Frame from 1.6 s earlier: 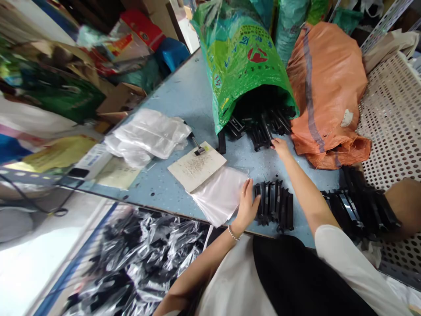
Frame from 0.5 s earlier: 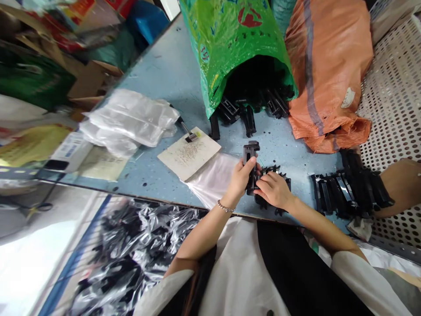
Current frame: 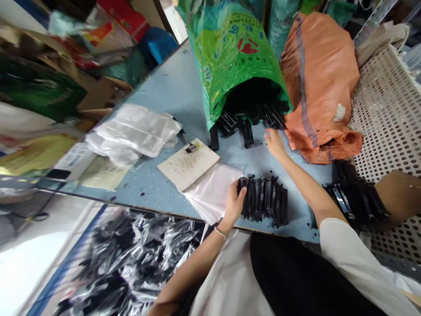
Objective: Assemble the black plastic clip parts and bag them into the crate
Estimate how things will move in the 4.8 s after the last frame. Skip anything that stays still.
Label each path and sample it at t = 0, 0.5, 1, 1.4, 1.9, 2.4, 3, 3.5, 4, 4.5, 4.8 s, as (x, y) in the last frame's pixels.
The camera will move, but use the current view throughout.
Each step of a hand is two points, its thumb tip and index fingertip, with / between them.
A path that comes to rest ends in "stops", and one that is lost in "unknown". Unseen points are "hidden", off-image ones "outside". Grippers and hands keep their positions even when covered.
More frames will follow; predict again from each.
black plastic clip: (243, 195) (256, 199) stops
black plastic clip: hidden (278, 121) (259, 159) (256, 188) (245, 188) (248, 186) (252, 185) stops
black plastic clip: hidden hidden hidden hidden hidden (288, 201) (255, 199) (258, 197) (253, 212) (246, 220) (235, 217)
clear plastic bag: hidden hidden hidden hidden hidden hidden (213, 188) (212, 193) (211, 197) stops
left hand: (244, 186)/(239, 179) (250, 187)/(248, 173) (261, 166)/(255, 158) (261, 184)/(262, 181) (247, 181)/(250, 181) unknown
right hand: (267, 138)/(265, 135) (279, 133)/(284, 122) (266, 171)/(270, 158) (271, 173)/(268, 170) (245, 208)/(252, 210) (287, 193)/(287, 181) (268, 207)/(266, 202) (263, 213)/(260, 213) (257, 226)/(254, 234) (254, 236)/(247, 240) (244, 227)/(235, 232)

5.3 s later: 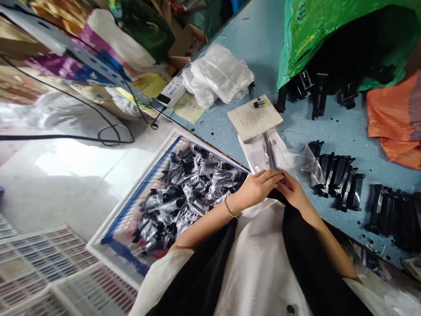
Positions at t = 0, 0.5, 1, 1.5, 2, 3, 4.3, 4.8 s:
black plastic clip: (316, 160) (316, 160) (316, 160) (316, 160) (313, 156) (348, 151) (201, 179) hidden
black plastic clip: (270, 154) (197, 170) hidden hidden hidden hidden hidden hidden
clear plastic bag: (266, 155) (197, 170) hidden hidden hidden hidden hidden hidden
clear plastic bag: (304, 164) (296, 168) (294, 177) (292, 170) (296, 174) (289, 149) (200, 179) hidden
left hand: (275, 187)/(285, 177) (206, 169)/(207, 166) (291, 177)/(287, 179) (287, 166)/(282, 169) (284, 170)/(294, 169) (283, 157)/(292, 150) (222, 183)/(222, 182) unknown
right hand: (277, 180)/(276, 175) (281, 173)/(275, 170) (313, 183)/(310, 182) (296, 174)/(296, 181) (314, 139)/(320, 137) (346, 170)/(342, 175) (289, 181)/(285, 178) (335, 176)/(323, 169)

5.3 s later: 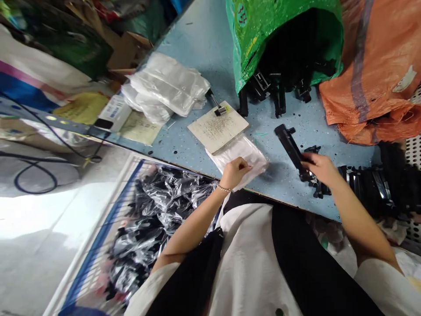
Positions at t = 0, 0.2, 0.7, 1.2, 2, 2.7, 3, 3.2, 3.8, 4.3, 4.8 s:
black plastic clip: (284, 171) (279, 173) (279, 174) (264, 186) (245, 164) hidden hidden hidden hidden hidden hidden
black plastic clip: hidden (310, 165) (310, 165) (310, 165) (310, 165) (310, 165) (310, 165) (310, 165) (302, 162) (301, 168) (277, 171)
clear plastic bag: hidden hidden hidden hidden hidden (242, 162) (244, 160) (244, 165) (246, 161) (267, 170) (270, 177)
left hand: (250, 168)/(246, 169) (247, 165)/(242, 162) (245, 174)/(243, 178) (238, 170)/(246, 164) (256, 199)/(264, 185) (249, 185)/(251, 182) (250, 169)/(247, 173) (252, 173)/(249, 175) (252, 171)/(259, 165) (264, 173)/(274, 154) (276, 188)/(280, 156)

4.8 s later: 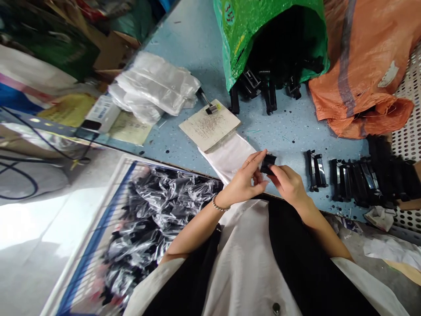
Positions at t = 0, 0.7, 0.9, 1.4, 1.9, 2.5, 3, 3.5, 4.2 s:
black plastic clip: (267, 165) (174, 211) (189, 214) hidden hidden hidden hidden hidden hidden
black plastic clip: (316, 170) (316, 170) (316, 170) (315, 170) (302, 169) (263, 173) (256, 178) (243, 159) (196, 201)
clear plastic bag: (261, 171) (175, 211) (189, 214) hidden hidden hidden hidden hidden hidden
clear plastic bag: hidden (232, 159) (232, 159) (232, 159) (237, 157) (230, 158) (235, 158) (240, 158) (196, 201)
left hand: (267, 181)/(269, 150) (180, 215)/(181, 211) (197, 227)/(196, 225) (222, 183)/(225, 183) (237, 163)/(235, 162) (238, 164)/(233, 160) (224, 162)/(233, 161) (244, 186)/(258, 174) (206, 211)/(214, 208)
right hand: (270, 176)/(265, 168) (256, 176)/(253, 173) (266, 176)/(263, 173) (318, 175)/(323, 176) (303, 178)/(301, 181) (266, 185)/(270, 191) (259, 185)/(258, 191) (252, 170)/(254, 178) (255, 174)/(254, 172)

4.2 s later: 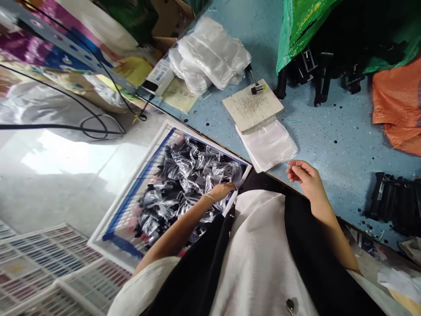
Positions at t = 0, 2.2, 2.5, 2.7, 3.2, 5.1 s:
black plastic clip: hidden hidden hidden hidden (372, 59) (341, 164)

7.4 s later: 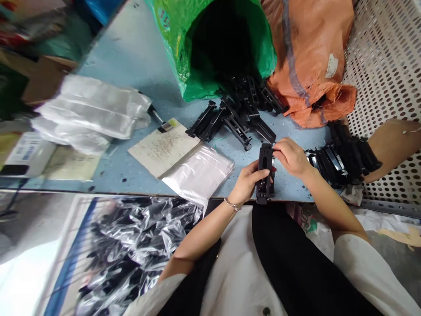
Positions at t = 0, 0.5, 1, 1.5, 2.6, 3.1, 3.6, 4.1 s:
black plastic clip: (265, 173) (255, 166) (256, 167) (262, 175) (254, 159) (242, 156) (242, 157) (258, 176)
left hand: (271, 170)/(271, 167) (261, 162)/(262, 159) (262, 159)/(264, 162) (267, 163)/(269, 169) (263, 164)/(243, 145) (253, 160)/(243, 156) (253, 161)/(243, 156) (252, 171)/(251, 159)
right hand: (273, 153)/(271, 153) (262, 190)/(264, 184) (268, 185)/(265, 185) (268, 187)/(266, 188) (255, 168)/(259, 183) (252, 176)/(254, 189) (252, 177)/(255, 196) (273, 131)/(275, 135)

